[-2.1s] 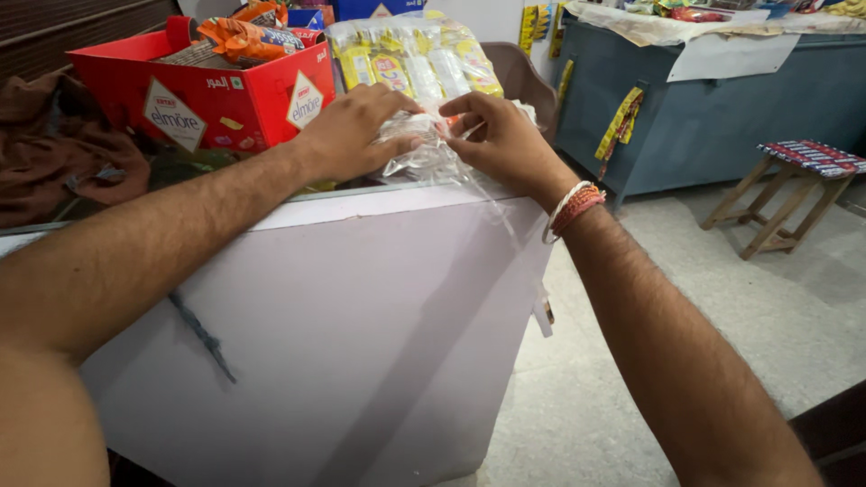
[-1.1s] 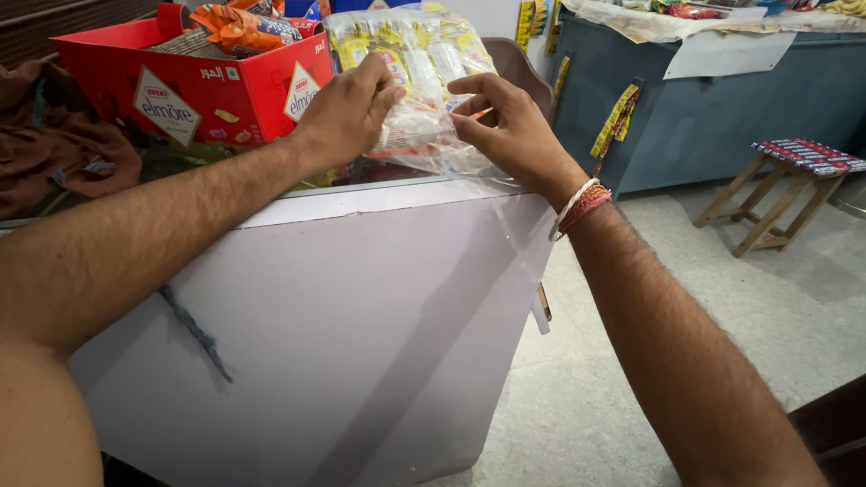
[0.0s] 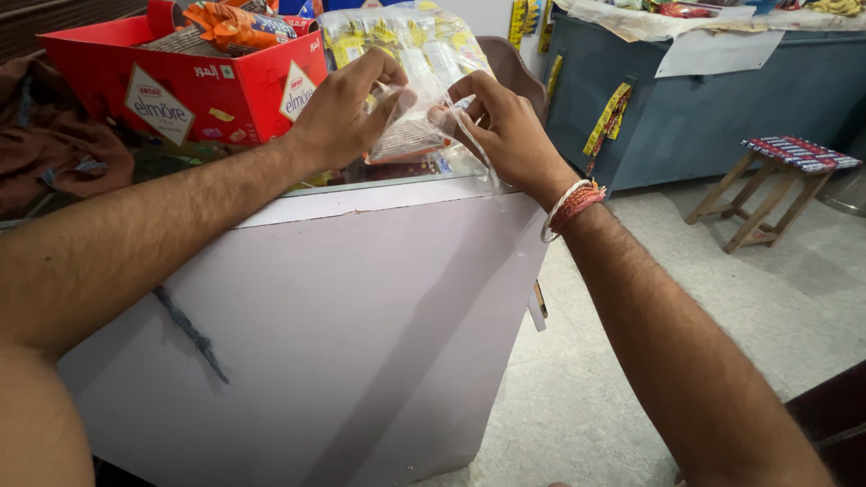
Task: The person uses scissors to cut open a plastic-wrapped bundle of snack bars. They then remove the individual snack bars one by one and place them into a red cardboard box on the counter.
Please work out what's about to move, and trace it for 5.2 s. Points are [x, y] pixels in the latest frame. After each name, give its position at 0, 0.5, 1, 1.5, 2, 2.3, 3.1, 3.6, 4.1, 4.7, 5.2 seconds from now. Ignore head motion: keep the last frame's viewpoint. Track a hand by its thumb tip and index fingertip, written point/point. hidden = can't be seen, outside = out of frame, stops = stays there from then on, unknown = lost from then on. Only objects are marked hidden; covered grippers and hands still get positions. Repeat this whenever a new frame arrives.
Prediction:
left hand: [406, 100]/[393, 86] [390, 77]/[378, 72] [367, 57]/[354, 62] [388, 70]/[375, 68] [387, 79]/[373, 71] [385, 80]/[373, 72] [390, 79]/[379, 72] [396, 77]/[388, 74] [398, 92]/[390, 75] [399, 100]/[380, 105] [398, 103]/[380, 103]
right hand: [449, 115]/[454, 97] [455, 108]/[453, 93] [459, 98]/[455, 107] [454, 124]/[454, 106] [454, 121]/[464, 69] [453, 133]/[449, 76] [446, 139]/[447, 128] [457, 131]/[453, 124] [461, 124]/[457, 126] [474, 112]/[468, 125] [465, 122]/[465, 124]

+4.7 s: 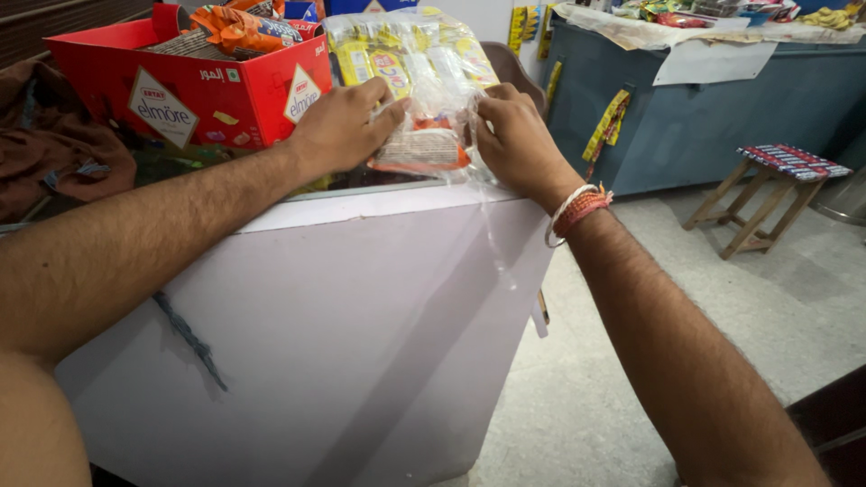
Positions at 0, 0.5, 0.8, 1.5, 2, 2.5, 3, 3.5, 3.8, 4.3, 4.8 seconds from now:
clear plastic pack with orange snack bar: [425, 143] [429, 146] [429, 147] [428, 146] [434, 146] [436, 147] [440, 148] [442, 144] stops
left hand: [403, 107]/[383, 111] [402, 109]/[383, 109] [400, 109]/[383, 108] [399, 111]/[386, 104] [407, 120]/[387, 107] [402, 125]/[387, 106] [419, 119]/[397, 95] [427, 169]/[412, 119] [422, 165]/[407, 116] [422, 156]/[405, 111] [428, 158]/[410, 112]
right hand: [477, 119]/[471, 132] [469, 129]/[468, 131] [456, 130]/[464, 135] [456, 143]/[463, 139] [462, 128]/[475, 134] [488, 121]/[485, 148] [477, 127]/[475, 126] [486, 131]/[482, 138] [488, 127]/[482, 130] [490, 91]/[476, 124] [471, 115]/[476, 131]

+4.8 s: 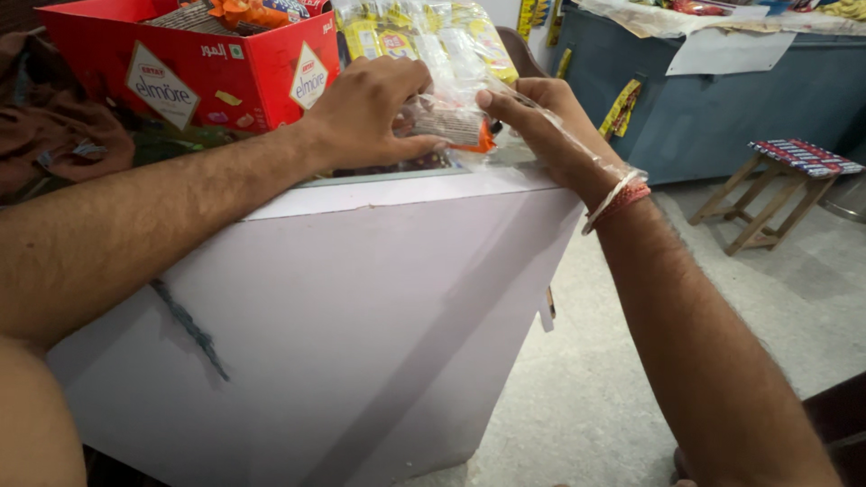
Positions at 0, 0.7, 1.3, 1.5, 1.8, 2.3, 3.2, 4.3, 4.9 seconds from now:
left hand: [435, 145]/[417, 97] [442, 145]/[420, 96] [444, 145]/[438, 78] [442, 147]/[438, 79] [438, 142]/[432, 81] [434, 139]/[428, 78] [421, 93]/[415, 71] [433, 95]/[433, 84] [423, 96]/[427, 86]
right hand: [482, 101]/[485, 118] [478, 103]/[483, 120] [472, 119]/[483, 125] [476, 126]/[483, 126] [468, 125]/[475, 117] [465, 118]/[490, 101] [480, 116]/[489, 103] [462, 120]/[491, 108] [454, 130]/[486, 101]

